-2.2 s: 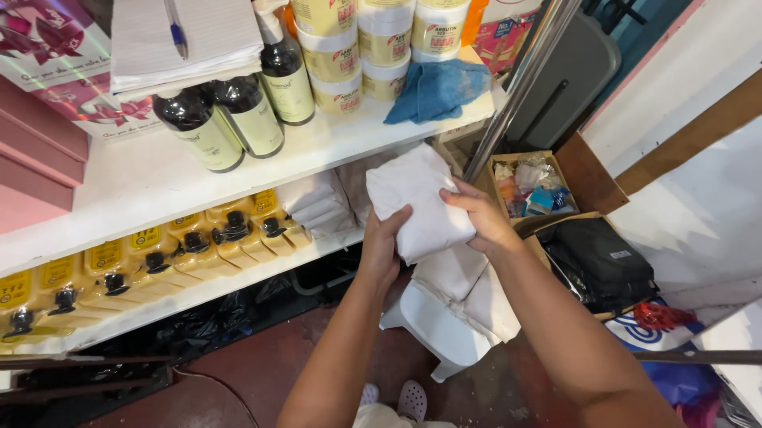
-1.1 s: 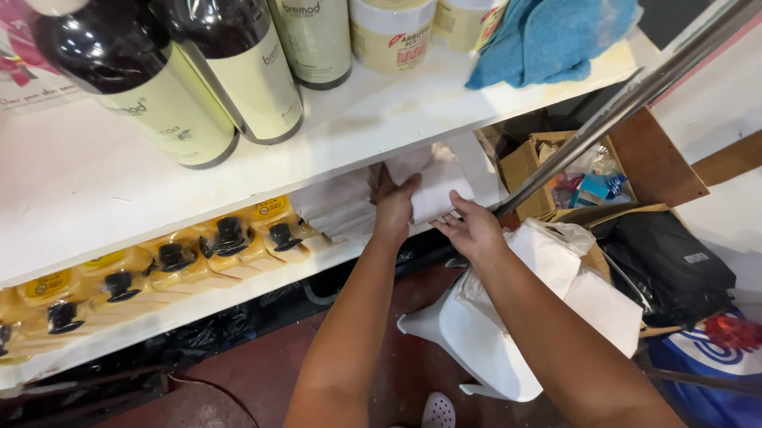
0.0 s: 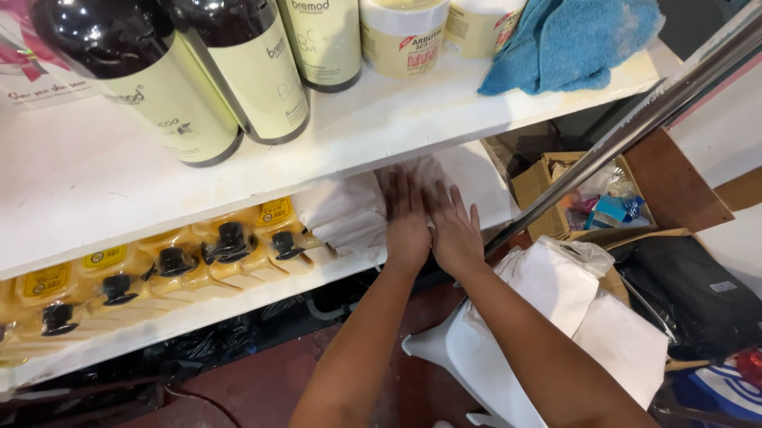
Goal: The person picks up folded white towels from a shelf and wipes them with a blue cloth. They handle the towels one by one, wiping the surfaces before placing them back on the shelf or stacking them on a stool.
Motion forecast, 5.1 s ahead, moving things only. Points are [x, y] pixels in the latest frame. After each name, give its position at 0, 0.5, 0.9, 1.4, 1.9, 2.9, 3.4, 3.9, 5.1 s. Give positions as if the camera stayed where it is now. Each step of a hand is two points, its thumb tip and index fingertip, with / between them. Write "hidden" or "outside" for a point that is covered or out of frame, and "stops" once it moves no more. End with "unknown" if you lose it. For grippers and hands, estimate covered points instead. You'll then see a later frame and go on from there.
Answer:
folded white packet: [418, 188] [421, 214] stops
blue cloth: [574, 43] [574, 43] [574, 43] [574, 43] [574, 43] [569, 52] [698, 221] [718, 294] [568, 327]
white packet with clear plastic handle: [550, 283] [550, 283] [550, 283] [550, 283] [550, 283] [550, 283] [550, 283] [550, 283] [535, 316]
left hand: [423, 216]/[413, 175] [451, 237]/[459, 192] [528, 261]/[558, 189] outside [671, 256]/[749, 124] [540, 125]/[560, 44] [661, 236]/[684, 205] [617, 261]/[625, 194] [527, 325]/[525, 273]
right hand: [431, 225]/[428, 191] [455, 248]/[464, 198] [564, 272]/[619, 206] outside outside [594, 192]/[744, 97] [747, 207]/outside [734, 296]/outside [544, 337]/[578, 326]

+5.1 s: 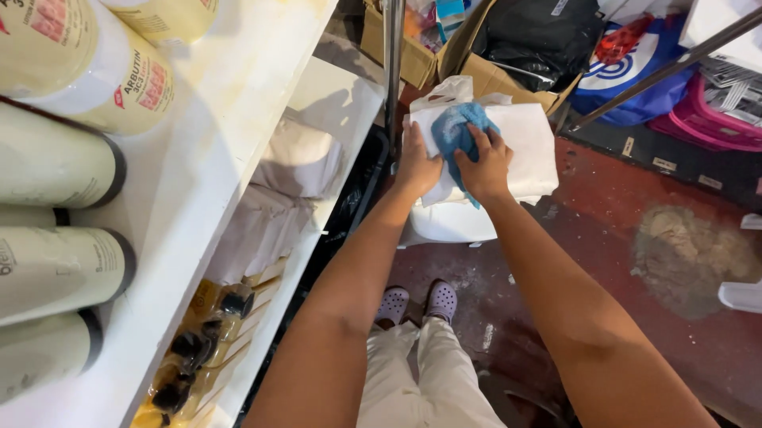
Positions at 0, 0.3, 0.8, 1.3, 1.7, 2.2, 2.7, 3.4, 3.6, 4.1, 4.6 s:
blue cloth: [462, 136] [458, 140] [456, 145] [437, 163] [473, 121] outside outside hidden hidden hidden hidden
white packet with clear plastic handle: [441, 145] [435, 143] [436, 151] [432, 145] [423, 122] [428, 13] outside hidden hidden hidden hidden
left hand: [442, 154]/[411, 119] [436, 158]/[405, 135] [442, 160]/[433, 146] [420, 161]/[423, 137] [415, 117]/[402, 99] outside outside unknown
right hand: [455, 155]/[469, 126] [450, 159]/[470, 128] [443, 168]/[468, 131] [435, 181]/[456, 156] [457, 122]/[509, 75] outside unknown

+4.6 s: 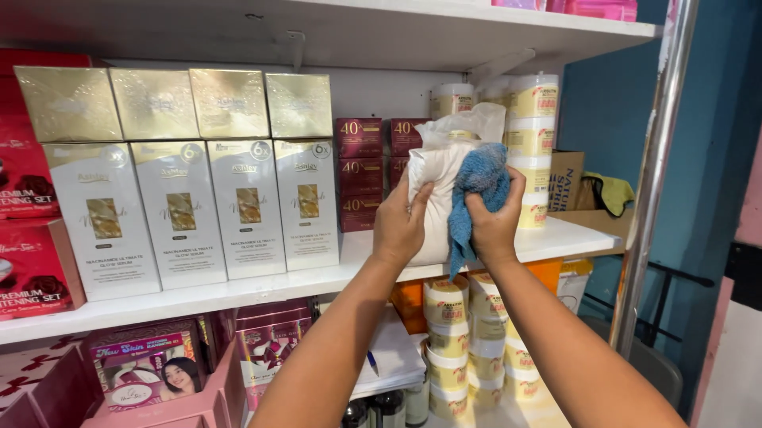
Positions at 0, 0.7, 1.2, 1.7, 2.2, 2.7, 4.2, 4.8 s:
blue cloth: [479, 193] [454, 202] [450, 195] [448, 161] [458, 184] [448, 199] [443, 194] [448, 209]
white packet with clear plastic handle: [443, 190] [424, 189] [422, 185] [411, 192] [424, 198] [419, 201] stops
left hand: [430, 186]/[414, 162] [435, 217]/[404, 164] [431, 227]/[409, 163] [441, 233]/[407, 166] [430, 230]/[402, 172] [426, 233]/[400, 175] [401, 200]/[405, 184] [391, 196]/[406, 195]
right hand: [471, 193]/[497, 168] [435, 215]/[444, 178] [426, 210]/[431, 170] [424, 163]/[429, 127] [455, 194]/[471, 164] [439, 194]/[447, 156] [438, 195]/[451, 170] [438, 209]/[457, 187]

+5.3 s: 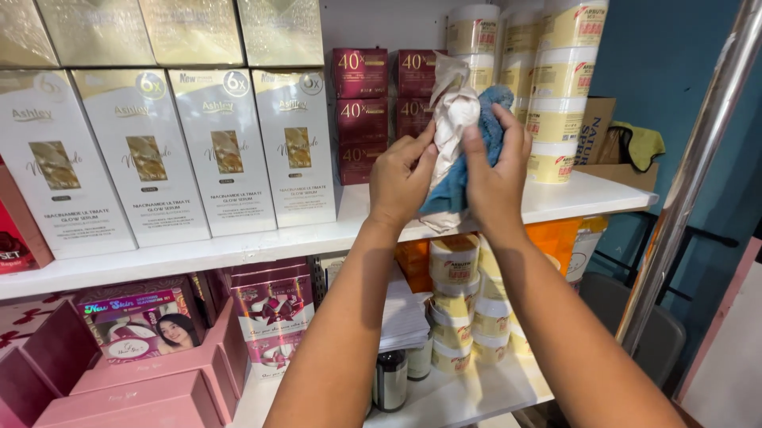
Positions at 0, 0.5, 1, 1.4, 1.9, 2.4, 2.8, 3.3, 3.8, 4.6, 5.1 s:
blue cloth: [479, 145] [481, 150] [504, 162] [438, 141] [447, 99] [468, 116] [479, 146] [465, 193] [472, 171] [467, 200] [478, 194]
white packet with clear plastic handle: [450, 137] [460, 140] [452, 143] [460, 102] [429, 134] [430, 139] [437, 148] [446, 132] [435, 135] [438, 143] [438, 151]
left hand: [432, 146]/[433, 122] [433, 157]/[441, 123] [450, 163]/[413, 116] [440, 161]/[410, 127] [450, 167]/[426, 123] [448, 174]/[423, 132] [436, 142]/[411, 125] [411, 126]/[423, 131] [423, 142]/[424, 131] [435, 163]/[414, 135] [437, 162]/[419, 134]
right hand: [471, 132]/[494, 110] [447, 139]/[489, 102] [484, 135]/[487, 118] [415, 165]/[425, 121] [444, 73]/[448, 47] [462, 135]/[463, 109] [469, 151]/[487, 111] [444, 241]/[424, 216] [442, 192]/[448, 151] [430, 230]/[448, 193] [469, 199]/[485, 162]

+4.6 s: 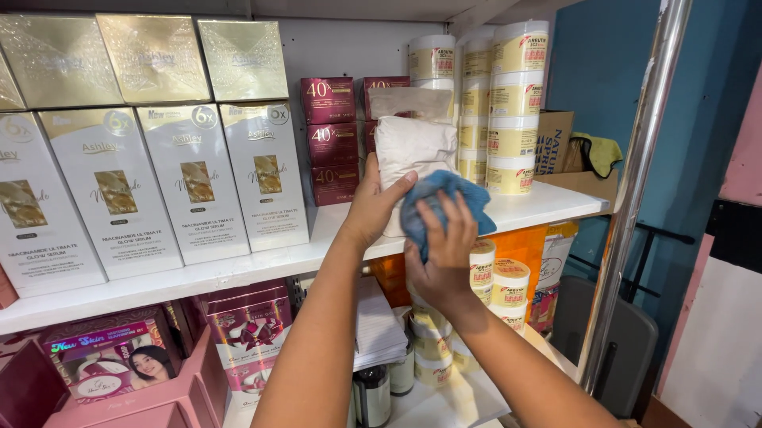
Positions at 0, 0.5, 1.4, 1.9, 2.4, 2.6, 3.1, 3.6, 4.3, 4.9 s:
blue cloth: [445, 207] [456, 201] [437, 196] [466, 191] [439, 194] [450, 181] [481, 210] [455, 173] [443, 192] [444, 187]
white packet with clear plastic handle: [416, 155] [416, 162] [413, 154] [419, 165] [400, 155] [427, 148] [431, 160] [422, 163] [423, 152] [418, 150]
left hand: [414, 173]/[392, 148] [415, 172]/[396, 147] [404, 159]/[399, 143] [425, 192]/[401, 149] [422, 185]/[396, 163] [424, 191]/[413, 156] [410, 156]/[370, 132] [423, 171]/[389, 156] [418, 172]/[383, 161] [418, 170]/[386, 154]
right hand: [413, 238]/[427, 201] [448, 206]/[460, 170] [411, 230]/[419, 186] [469, 179]/[478, 166] [437, 181]/[448, 157] [416, 169]/[463, 130] [463, 156]/[455, 149] [442, 163]/[458, 145] [422, 219]/[420, 198] [441, 184]/[444, 162]

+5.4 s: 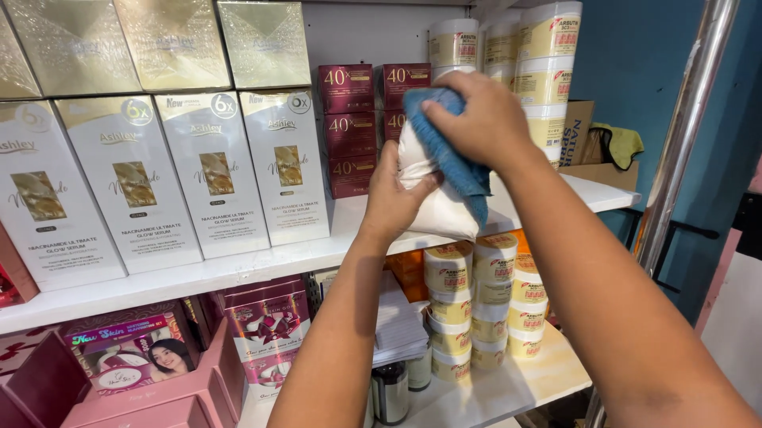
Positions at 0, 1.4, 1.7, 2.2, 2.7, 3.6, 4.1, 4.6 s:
blue cloth: [449, 140] [463, 218] [454, 227] [468, 168] [464, 176] [455, 199] stops
white packet with clear plastic handle: [429, 169] [438, 162] [431, 161] [412, 150] [428, 157] [509, 213] [544, 303] [549, 331]
left hand: [438, 177]/[414, 154] [431, 176]/[406, 156] [439, 176]/[410, 167] [410, 150]/[373, 160] [428, 155]/[395, 160] [494, 192]/[493, 190] [524, 267]/[527, 259] [523, 293]/[530, 288]
right hand: [427, 108]/[435, 85] [473, 199]/[492, 180] [451, 212]/[480, 187] [464, 162]/[481, 151] [455, 177]/[467, 155] [542, 248]/[553, 204] [574, 271]/[604, 210] [592, 253]/[562, 241]

